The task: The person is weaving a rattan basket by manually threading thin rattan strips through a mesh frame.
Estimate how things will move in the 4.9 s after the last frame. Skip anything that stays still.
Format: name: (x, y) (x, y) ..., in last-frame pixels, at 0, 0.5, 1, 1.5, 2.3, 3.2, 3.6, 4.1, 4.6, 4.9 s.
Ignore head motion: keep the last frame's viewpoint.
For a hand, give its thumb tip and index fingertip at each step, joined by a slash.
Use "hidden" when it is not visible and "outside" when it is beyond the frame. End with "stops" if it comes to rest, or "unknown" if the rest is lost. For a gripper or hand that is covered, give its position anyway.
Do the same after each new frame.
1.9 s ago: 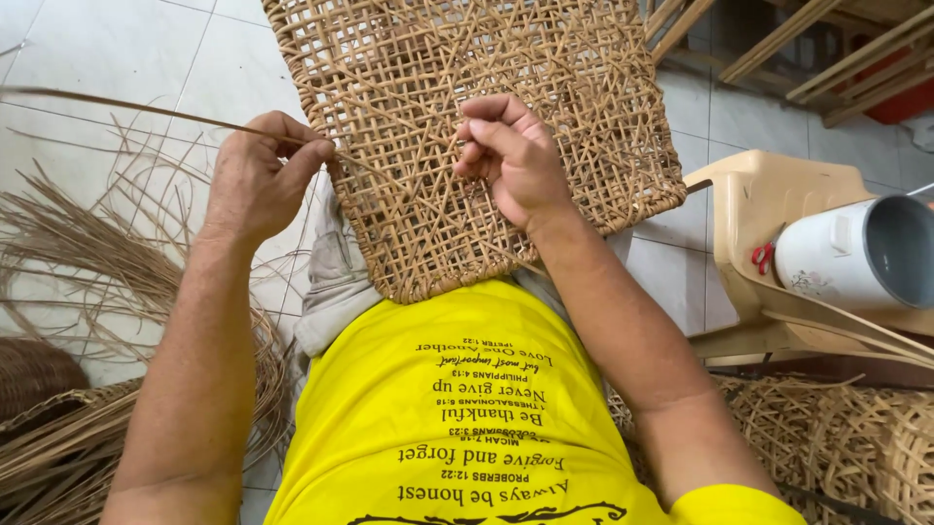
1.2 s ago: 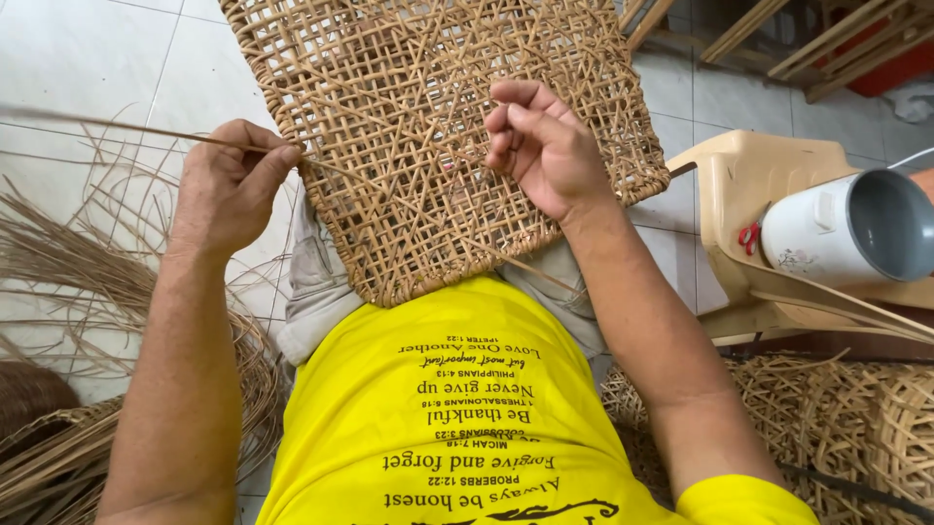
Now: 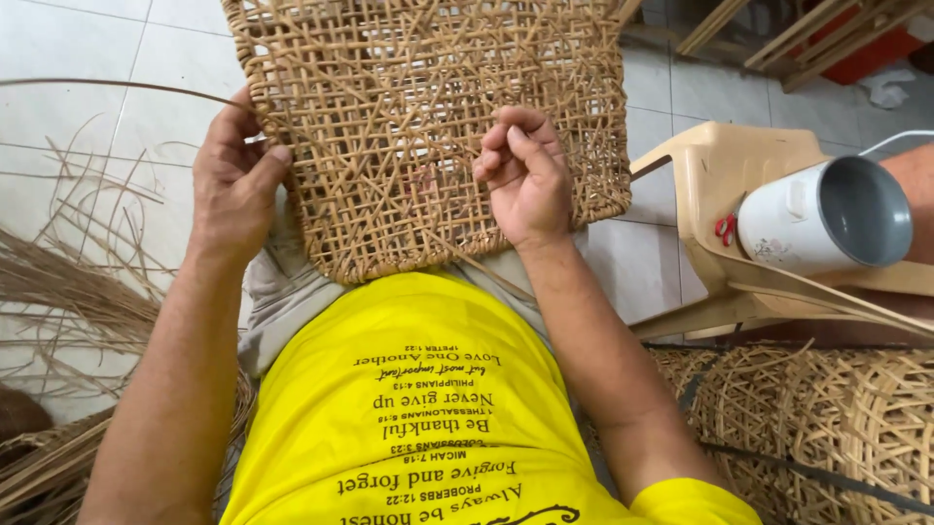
left hand: (284, 153)/(261, 85) (283, 155)/(244, 89) (282, 158)/(242, 100) stops
right hand: (509, 136)/(505, 118) (497, 134)/(490, 119) (489, 134)/(481, 120) (489, 135)/(480, 121) (489, 136)/(479, 121) (488, 136)/(480, 121) (487, 137)/(479, 122) (488, 135)/(482, 119) (523, 120)/(520, 100) (518, 123)/(513, 102)

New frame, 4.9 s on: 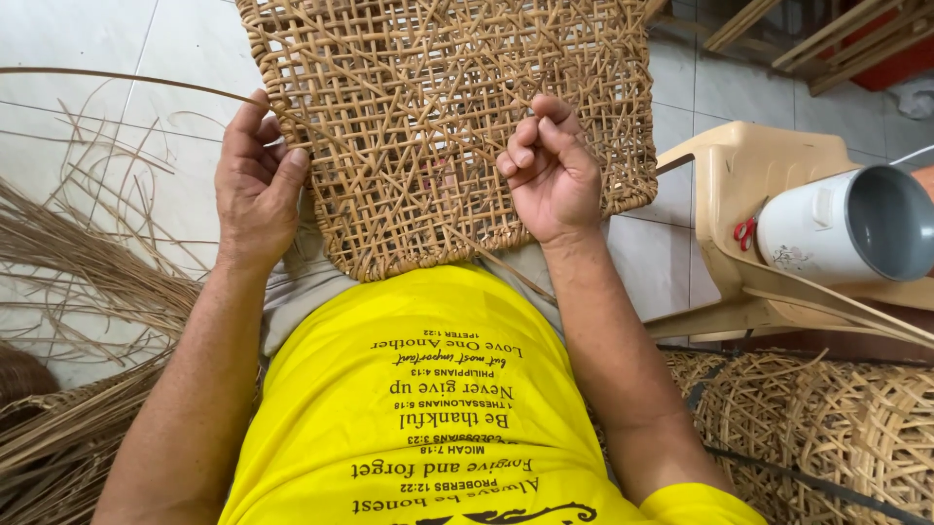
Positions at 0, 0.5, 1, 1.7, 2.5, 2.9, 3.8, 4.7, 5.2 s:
woven rattan mesh frame: (455, 122) (455, 120) (439, 101) (428, 82) (430, 93) (432, 96) stops
thin rattan strip: (263, 104) (260, 103) (242, 96) (416, 243) (416, 243) (416, 243) (420, 274) (441, 273) (449, 278)
left hand: (300, 152)/(259, 95) (299, 151)/(259, 94) (300, 149)/(233, 79) (251, 96)/(264, 82) (246, 105)/(268, 114) (255, 122)/(207, 76) (336, 211)/(294, 137) (339, 214)/(297, 144) (339, 213)/(304, 150)
right hand: (542, 126)/(538, 105) (538, 125)/(536, 104) (594, 118)/(616, 77) (577, 139)/(638, 96) (584, 152)/(621, 107) (494, 247)/(481, 211) (420, 268)/(390, 251) (433, 259)/(410, 261) (440, 262)/(430, 275)

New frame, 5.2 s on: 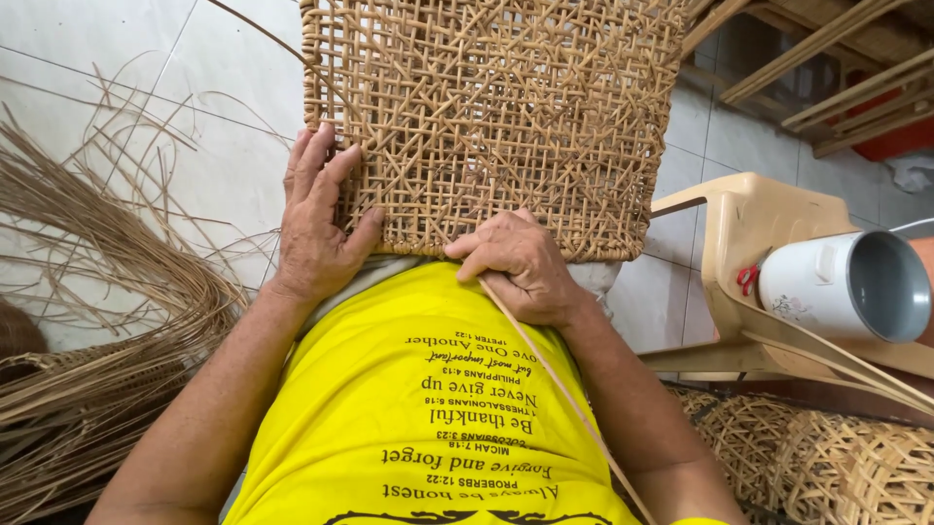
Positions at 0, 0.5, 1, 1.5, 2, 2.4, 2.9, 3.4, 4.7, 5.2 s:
woven rattan mesh frame: (489, 117) (489, 113) (491, 110) (489, 112) (490, 115) (492, 110) (490, 116) (489, 116) (488, 98) (487, 92)
thin rattan strip: (483, 284) (483, 283) (480, 281) (511, 257) (499, 234) (525, 277) (528, 272) (527, 270) (530, 282) (490, 234)
left hand: (381, 211)/(358, 149) (380, 213)/(360, 149) (380, 210)/(358, 149) (379, 212)/(363, 150) (383, 212)/(351, 140) (381, 212)/(353, 141) (379, 210)/(353, 141) (379, 211)/(353, 141) (382, 213)/(367, 149) (428, 272)/(417, 214)
right hand: (473, 269)/(461, 280) (471, 268)/(463, 280) (476, 275)/(445, 265) (482, 267)/(461, 276) (498, 264)/(492, 289) (516, 284)/(479, 292) (506, 282)/(472, 288) (504, 283)/(471, 291) (503, 288)/(476, 285) (485, 260)/(469, 291)

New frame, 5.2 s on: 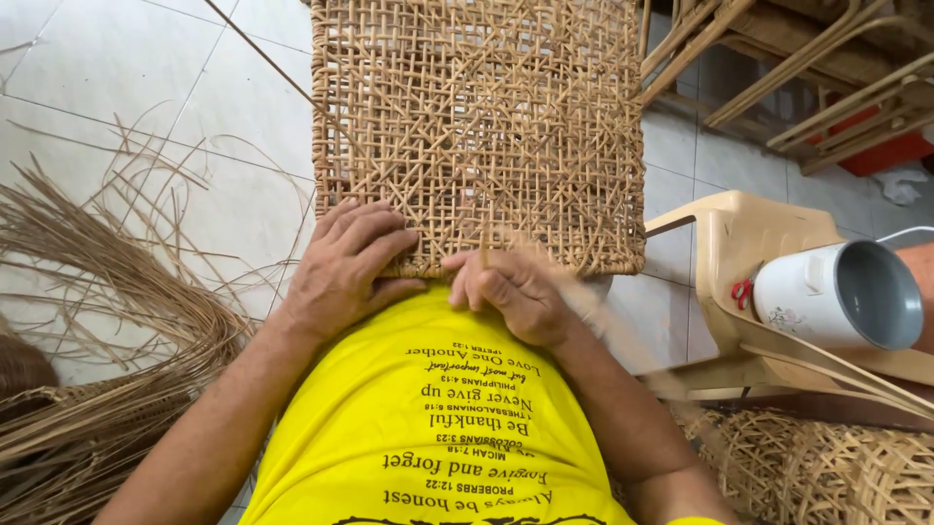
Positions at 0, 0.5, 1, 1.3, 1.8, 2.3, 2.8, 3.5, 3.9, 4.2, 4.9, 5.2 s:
thin rattan strip: (485, 251) (501, 302) (661, 344) (678, 364) (736, 343) (890, 286) (442, 229) (371, 179) (340, 166) (271, 123) (312, 165) (370, 204)
left hand: (430, 291)/(418, 237) (426, 285)/(418, 238) (425, 283)/(414, 236) (430, 283)/(417, 237) (423, 280)/(414, 236) (510, 344)/(514, 254) (391, 215)/(406, 227) (368, 164)/(357, 173) (377, 178)/(362, 176) (289, 123)/(297, 143) (360, 179)/(357, 187) (344, 181)/(344, 178)
right hand: (482, 276)/(468, 306) (524, 333)/(523, 368) (782, 398)/(772, 386) (838, 389)/(839, 383) unknown

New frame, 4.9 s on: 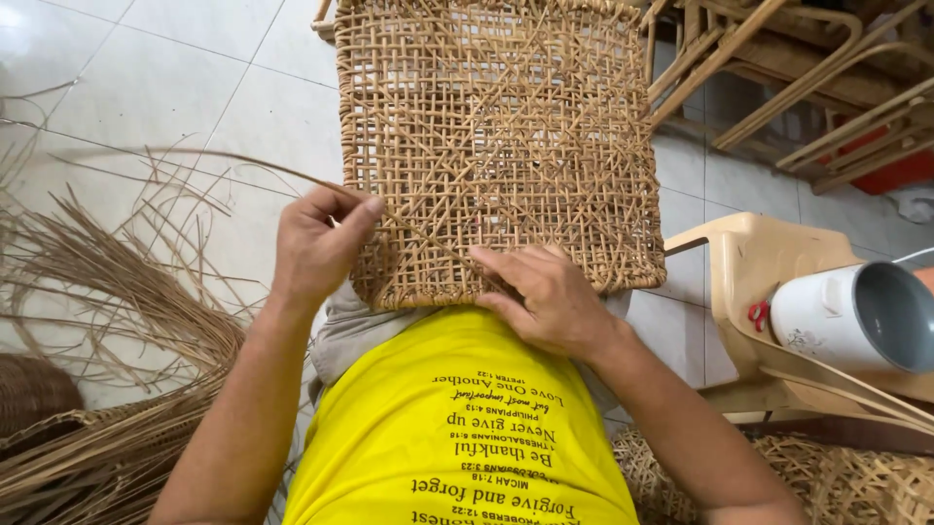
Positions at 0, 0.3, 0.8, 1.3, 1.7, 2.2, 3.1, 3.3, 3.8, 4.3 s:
woven rattan mesh frame: (496, 149) (498, 158) (491, 168) (491, 168) (491, 168) (491, 168) (481, 185) (486, 183) (484, 185) (486, 176)
thin rattan strip: (343, 191) (397, 227) (377, 228) (430, 296) (481, 323) (513, 316) (554, 263) (557, 266) (561, 277) (551, 280)
left hand: (388, 204)/(384, 211) (373, 206)/(372, 203) (409, 240)/(413, 251) (366, 226)/(361, 245) (433, 284)/(438, 286) (439, 291)/(433, 284) (408, 299)/(383, 228) (409, 306)/(386, 230) (416, 301)/(388, 224) (429, 314)/(379, 206)
right hand: (476, 297)/(464, 251) (474, 289)/(453, 252) (509, 314)/(490, 274) (547, 411)/(512, 375) (481, 365)/(465, 356) (488, 310)/(465, 296) (525, 261)/(512, 260) (525, 262)/(513, 261) (511, 271)/(502, 263) (505, 271)/(494, 270)

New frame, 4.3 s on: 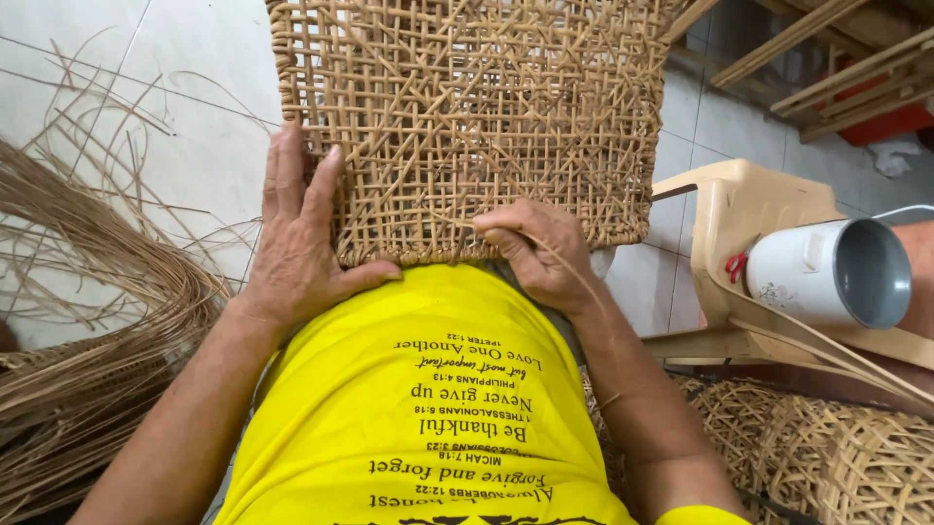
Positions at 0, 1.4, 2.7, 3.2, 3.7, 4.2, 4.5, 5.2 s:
woven rattan mesh frame: (470, 117) (480, 135) (487, 106) stops
left hand: (399, 277)/(337, 147) (335, 205)/(284, 126) (399, 242)/(400, 186) (403, 260)/(400, 177) (393, 255)/(379, 162) (397, 257)/(382, 159) (393, 258)/(384, 158) (387, 218)/(384, 127)

